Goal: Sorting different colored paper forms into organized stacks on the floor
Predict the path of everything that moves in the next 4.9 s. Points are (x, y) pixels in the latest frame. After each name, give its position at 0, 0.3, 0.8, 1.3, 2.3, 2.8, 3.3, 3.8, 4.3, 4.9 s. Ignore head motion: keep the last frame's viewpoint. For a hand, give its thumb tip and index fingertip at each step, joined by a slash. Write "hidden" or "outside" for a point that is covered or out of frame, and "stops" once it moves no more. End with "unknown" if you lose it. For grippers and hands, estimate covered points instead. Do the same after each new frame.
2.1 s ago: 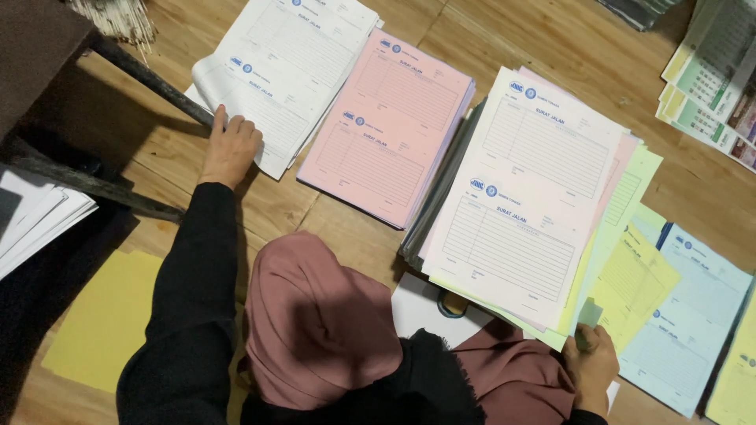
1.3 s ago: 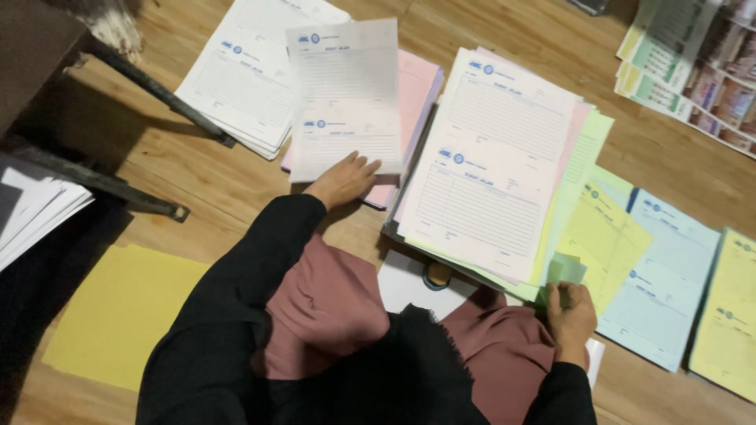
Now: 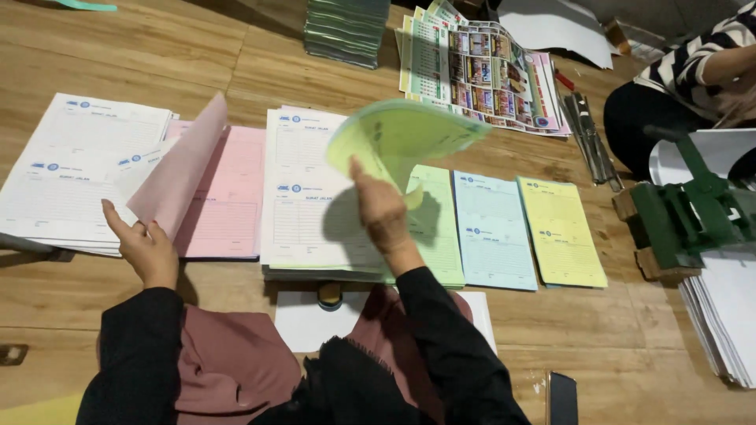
thick stack of mixed-color forms: (321, 198) (321, 198) (321, 198) (321, 198) (323, 200) (322, 200) (318, 204) (326, 202) (332, 194) (337, 200)
white and pink form pair: (175, 171) (175, 132) (320, 181) (332, 191) (329, 188) (328, 191) (322, 195) (329, 196) (331, 188) (337, 192)
yellow, blue and green form set: (399, 144) (342, 186) (394, 197) (394, 197) (393, 195) (390, 190) (386, 186) hidden hidden hidden
left hand: (148, 229)/(111, 204) (170, 199)/(172, 167) (331, 246)/(371, 233) (339, 252)/(378, 243) (283, 213)/(252, 200) (281, 195)/(253, 193) (286, 130)/(272, 145) (288, 150)/(268, 156) (282, 200)/(255, 200) (298, 133)/(275, 134)
right hand: (362, 188)/(355, 173) (301, 255)/(292, 247) (363, 331)/(337, 330) unknown

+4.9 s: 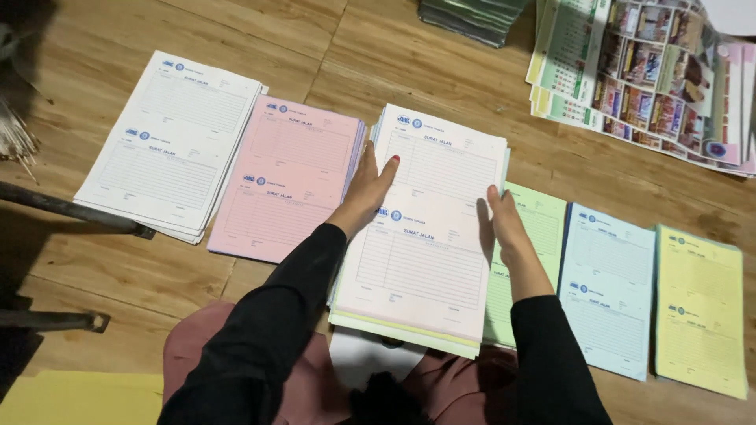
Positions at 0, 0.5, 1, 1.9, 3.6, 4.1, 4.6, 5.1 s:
yellow, blue and green form set: hidden hidden hidden (700, 314) (700, 314) (700, 311) (742, 321) (621, 300)
left hand: (397, 159)/(368, 146) (439, 340)/(457, 267) (350, 282)/(320, 245) (367, 367)/(380, 335) unknown
right hand: (487, 180)/(507, 186) (444, 133)/(455, 136) (494, 310)/(516, 281) (377, 374)/(394, 341) (659, 392)/(673, 382) (684, 386)/(684, 376) outside (611, 368)/(602, 364)

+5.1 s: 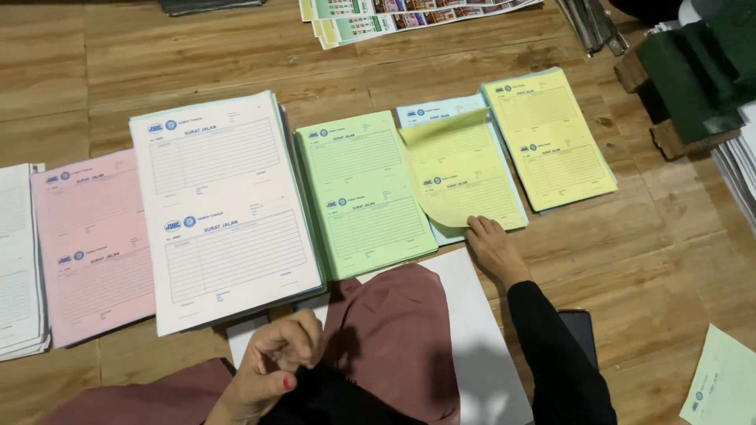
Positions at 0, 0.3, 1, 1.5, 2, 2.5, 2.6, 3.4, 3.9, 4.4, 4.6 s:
yellow, blue and green form set: (463, 171) (459, 170) (448, 173) (374, 194) (369, 187) (377, 195) (377, 196) (379, 185) (376, 178) (370, 184) (374, 186)
white and pink form pair: (12, 257) (12, 257) (12, 257) (12, 257) (12, 257) (12, 257) (12, 257) (12, 257) outside (19, 230) (37, 244)
left hand: (296, 377)/(307, 356) outside/(274, 341) outside outside outside outside outside (12, 360)/outside outside outside (20, 333)/(32, 326)
right hand: (480, 234)/(472, 235) (471, 235)/(469, 240) (428, 206)/(422, 198) (379, 247)/(368, 256) (368, 253)/(374, 260) (371, 260)/(376, 269) (371, 262)/(376, 271) (374, 257)/(385, 247) (375, 247)/(387, 239) (365, 250)/(381, 245) (366, 253)/(381, 247)

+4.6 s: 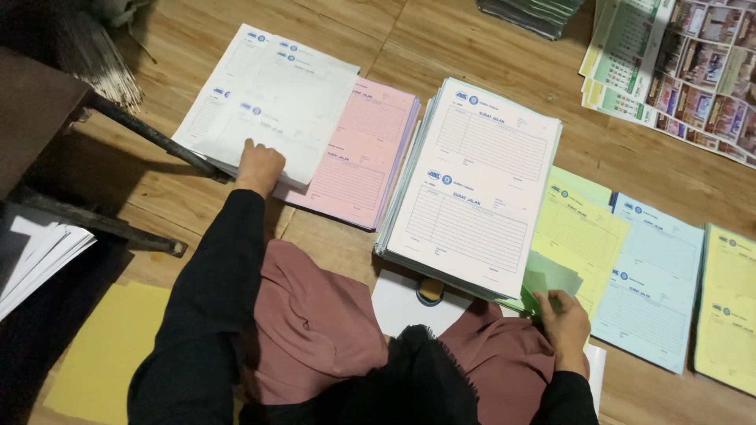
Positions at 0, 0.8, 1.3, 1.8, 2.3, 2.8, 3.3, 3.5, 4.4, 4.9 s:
yellow, blue and green form set: (574, 246) (569, 255) (571, 251) (626, 251) (493, 183) (483, 199) hidden hidden hidden hidden
white and pink form pair: (283, 111) (358, 133) (338, 148) (340, 160) (326, 146) (357, 126) (484, 178) (486, 181) (495, 176) (497, 175)
yellow, blue and green form set: (729, 309) (729, 309) (729, 309) (729, 309) (729, 309) (729, 309) (729, 309) (729, 309) (734, 329) (737, 322)
left hand: (264, 169)/(271, 169) (356, 207)/(359, 204) (339, 214)/(346, 210) (345, 213)/(341, 213) (318, 186)/(321, 178) (360, 124)/(358, 110) (483, 272)/(522, 276) (487, 268)/(521, 270) (506, 268)/(533, 264) (508, 267)/(536, 263)
right hand: (536, 294)/(546, 298) (531, 294)/(543, 295) (555, 293)/(562, 295) (656, 278)/(715, 281) (437, 234)/(429, 221) (418, 274)/(438, 244) (615, 332)/(625, 321) (660, 355)/(669, 349) (736, 392)/(730, 394) (714, 394)/(727, 378)

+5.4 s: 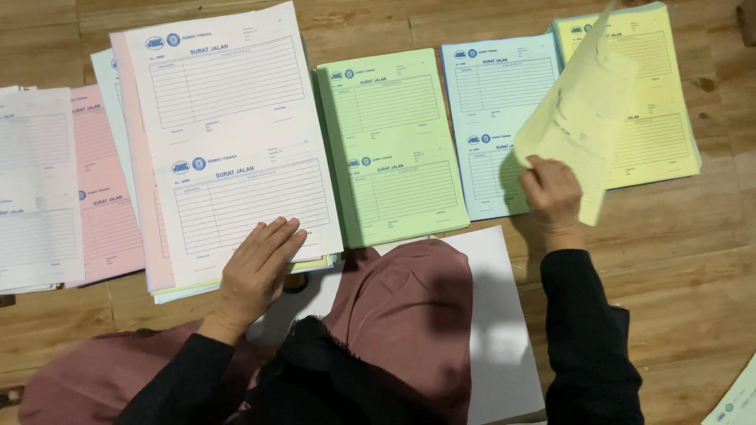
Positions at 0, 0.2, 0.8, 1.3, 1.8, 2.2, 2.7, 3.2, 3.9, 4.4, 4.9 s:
white and pink form pair: (230, 142) (230, 143) (236, 150) (234, 150) (151, 167) stops
white and pink form pair: (31, 189) (31, 189) (31, 189) (31, 189) (31, 189) (38, 189) (23, 188) (64, 192) (46, 234) stops
yellow, blue and green form set: (581, 124) (533, 142) (525, 121) (408, 158) (417, 161) (415, 155) (420, 140) (409, 155) (255, 138) (242, 162) (238, 155)
left hand: (292, 252)/(306, 232) (290, 254)/(304, 234) (287, 262)/(297, 242) (284, 270)/(292, 251) (123, 278)/(106, 247) (40, 294)/(12, 256) outside/(10, 287) (141, 253)/(146, 249) (27, 321)/(49, 289) unknown
right hand: (527, 166)/(527, 176) (492, 213)/(487, 199) (558, 173)/(562, 166) (381, 233)/(378, 229) (381, 238)/(377, 234) (385, 231)/(385, 223) (398, 213)/(404, 206) (417, 204)/(425, 187) (196, 266)/(179, 260) (235, 306)/(225, 280) (381, 274)/(380, 252)

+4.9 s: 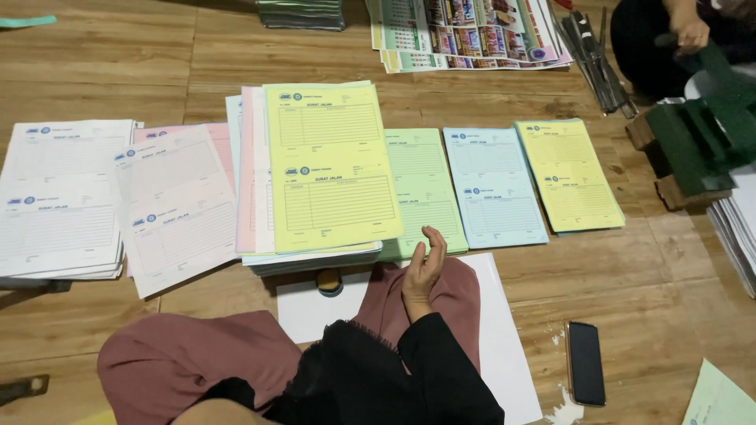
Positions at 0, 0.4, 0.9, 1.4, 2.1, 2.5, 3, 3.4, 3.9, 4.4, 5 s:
white and pink form pair: (177, 208) (177, 208) (171, 206) (177, 195) (174, 199) (175, 200) (172, 202) (173, 208) (173, 212) (155, 145) (313, 162)
left hand: outside (220, 238)/(210, 235) (207, 259)/(211, 254) (224, 241)/(230, 238) (229, 269)/(235, 233) (234, 268)/(236, 234) (229, 258)/(233, 242) (223, 258)/(230, 248) (222, 256)/(214, 255) (173, 169)/(156, 149) (353, 221)/(336, 183)
right hand: (426, 245)/(425, 230) (416, 239)/(410, 230) (406, 243)/(402, 238) (403, 242)/(405, 234) (648, 142)/(652, 174) (711, 123)/(711, 167) (742, 96)/(745, 144) (730, 98)/(738, 147) (438, 219)/(444, 209) (420, 230)/(419, 227) (416, 193)/(421, 183)

